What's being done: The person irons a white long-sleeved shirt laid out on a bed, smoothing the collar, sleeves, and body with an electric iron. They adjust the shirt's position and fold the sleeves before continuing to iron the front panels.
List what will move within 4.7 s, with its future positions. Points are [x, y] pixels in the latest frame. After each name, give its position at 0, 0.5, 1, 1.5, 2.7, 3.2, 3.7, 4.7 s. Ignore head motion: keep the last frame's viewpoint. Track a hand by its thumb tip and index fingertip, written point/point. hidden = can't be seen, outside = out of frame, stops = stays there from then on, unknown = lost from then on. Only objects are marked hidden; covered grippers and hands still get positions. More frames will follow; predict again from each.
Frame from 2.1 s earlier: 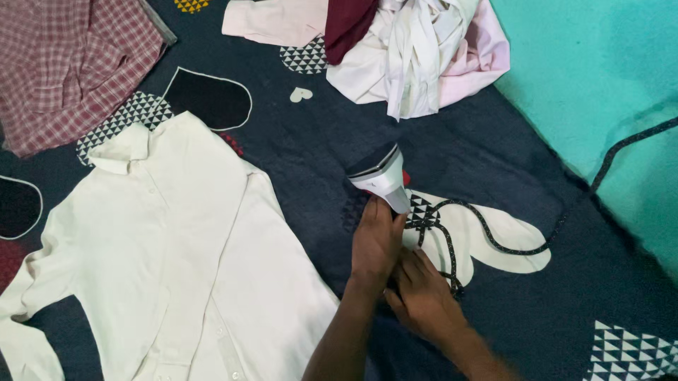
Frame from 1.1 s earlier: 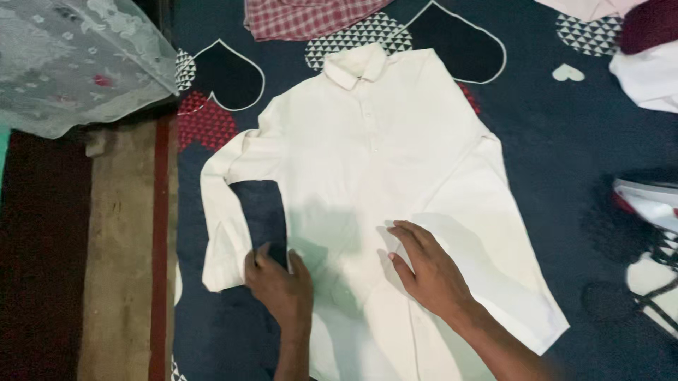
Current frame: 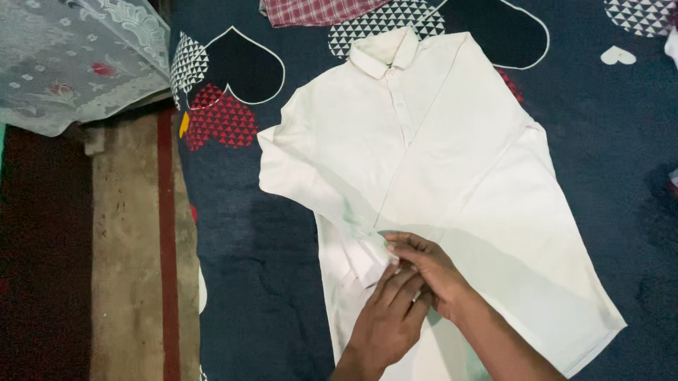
left hand: [417, 304]/[421, 290] [397, 287]/[391, 262] [373, 257]/[363, 248] [371, 259]/[360, 248] [368, 262]/[357, 246] [367, 262]/[355, 245] [367, 260]/[355, 245] [372, 258]/[359, 244]
right hand: [391, 247]/[386, 243] [388, 246]/[381, 245] [518, 225]/[505, 210] [566, 287]/[537, 265] [560, 263]/[579, 256] [550, 256]/[561, 247] [558, 253]/[573, 251] [483, 253]/[502, 224]

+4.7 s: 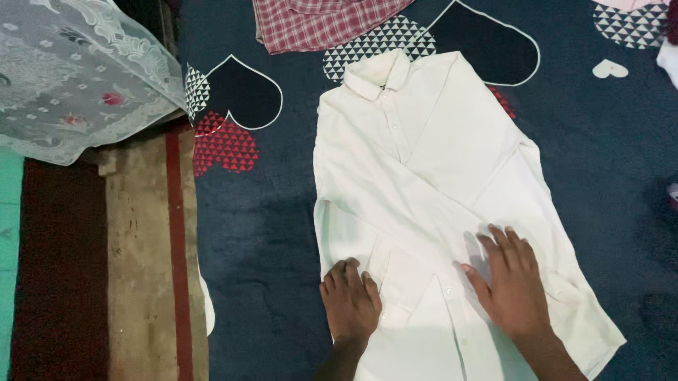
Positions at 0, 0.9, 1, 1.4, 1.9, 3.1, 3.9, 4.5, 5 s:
white long-sleeved shirt: [434, 228] [438, 206] [434, 203] [429, 201] [424, 206] stops
corded electric iron: [674, 194] [674, 194] [674, 194] [674, 194] [674, 194] [347, 192] [330, 154] [318, 133] [334, 200]
left hand: [365, 276]/[352, 262] [348, 154]/[325, 133] [345, 154]/[321, 134] [366, 144]/[331, 128] [537, 190]/[533, 188] [324, 162]/[343, 185] [309, 121]/[324, 142] [308, 104]/[312, 127] [329, 170]/[327, 192]
right hand: [471, 268]/[489, 238] [450, 273]/[482, 221] [451, 270]/[483, 220] [452, 270]/[478, 220] [455, 265]/[486, 215] [457, 286]/[482, 238] [433, 278]/[440, 229] [425, 270]/[430, 217] [423, 271]/[427, 219]

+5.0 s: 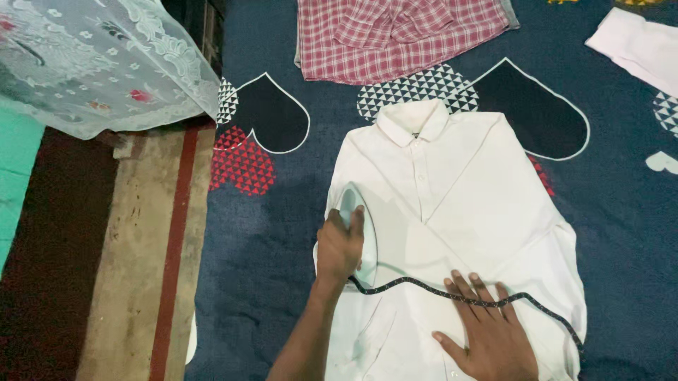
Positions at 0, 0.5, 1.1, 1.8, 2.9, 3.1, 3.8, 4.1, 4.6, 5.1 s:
corded electric iron: [355, 233] [358, 207] [381, 206] [395, 218] [425, 262] [430, 266] [447, 309] [458, 315] [484, 343] [511, 347]
left hand: [362, 208]/[354, 228] [371, 183]/[361, 205] [392, 183]/[384, 209] [407, 204]/[396, 200] [437, 236]/[424, 256] [441, 243]/[430, 267] [471, 288]/[449, 292] [477, 297]/[456, 300] [507, 326]/[481, 335] [519, 338]/[521, 331]
right hand: [438, 332]/[452, 278] [436, 333]/[451, 278] [440, 328]/[454, 273] [444, 327]/[459, 273] [462, 325]/[475, 280] [467, 320]/[476, 278] [471, 342]/[498, 294] [485, 366]/[517, 315] outside/[538, 336] outside/[609, 372]

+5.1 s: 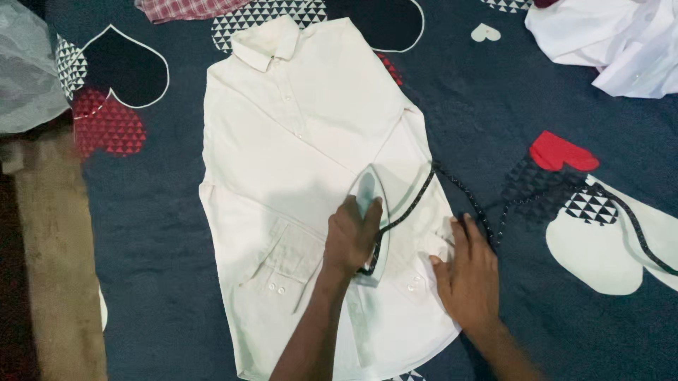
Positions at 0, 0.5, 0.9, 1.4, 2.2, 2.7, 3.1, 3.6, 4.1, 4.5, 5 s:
corded electric iron: [366, 222] [369, 227] [385, 238] [402, 256] [419, 242] [418, 264] [355, 229] [293, 180] [250, 157] [236, 137] [227, 156]
left hand: [371, 212]/[371, 206] [382, 211]/[372, 226] [397, 234]/[399, 222] [416, 260]/[425, 241] [439, 250]/[435, 244] [452, 265]/[426, 265] [372, 222]/[366, 225] [294, 159]/[289, 180] [247, 140]/[245, 157] [227, 111]/[227, 130] [221, 137]/[217, 153]
right hand: [435, 258]/[456, 224] [459, 267]/[473, 268] [467, 269]/[484, 255] [467, 273]/[472, 255] [461, 269]/[461, 256] [466, 269]/[470, 258] [395, 253]/[397, 226] [346, 243]/[363, 200] [309, 217]/[315, 173] [317, 232]/[334, 195] [315, 226]/[325, 181]

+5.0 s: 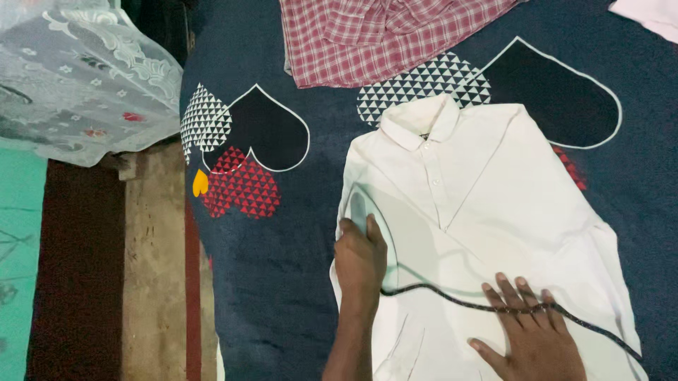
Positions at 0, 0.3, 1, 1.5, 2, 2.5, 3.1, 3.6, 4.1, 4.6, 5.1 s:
white long-sleeved shirt: [471, 254] [471, 254] [471, 254] [471, 254] [471, 254] [471, 254] [471, 254] [471, 254] [471, 254] [471, 254] [466, 223]
corded electric iron: [367, 235] [364, 242] [349, 277] [336, 304] outside outside outside stops
left hand: [370, 219]/[358, 233] [370, 226]/[351, 235] [349, 259]/[331, 273] [360, 322]/[320, 318] outside outside outside [519, 346]/[498, 321] [410, 279]/[395, 257] [397, 272]/[384, 252] [391, 267]/[380, 247]
right hand: [475, 341]/[489, 285] [479, 338]/[496, 282] [488, 335]/[503, 269] [551, 376]/[578, 299] outside outside outside outside [635, 352]/[640, 324] [493, 227]/[494, 204] [500, 117]/[509, 102]

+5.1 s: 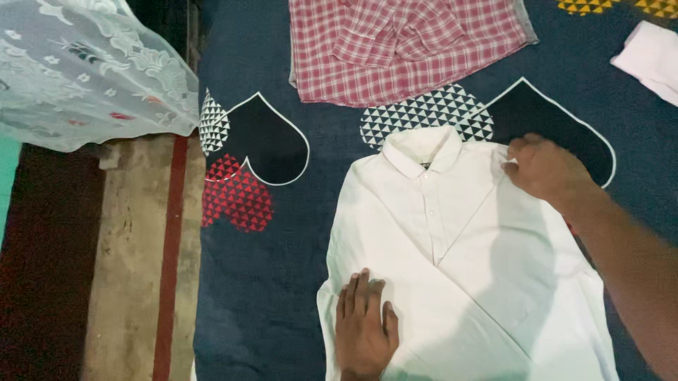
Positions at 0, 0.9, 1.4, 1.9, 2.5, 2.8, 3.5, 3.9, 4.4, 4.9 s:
white long-sleeved shirt: [461, 265] [452, 261] outside hidden hidden hidden hidden hidden hidden hidden
left hand: [385, 305]/[376, 283] [363, 231]/[354, 247] outside unknown
right hand: [504, 167]/[513, 153] [533, 258]/[520, 248] outside unknown

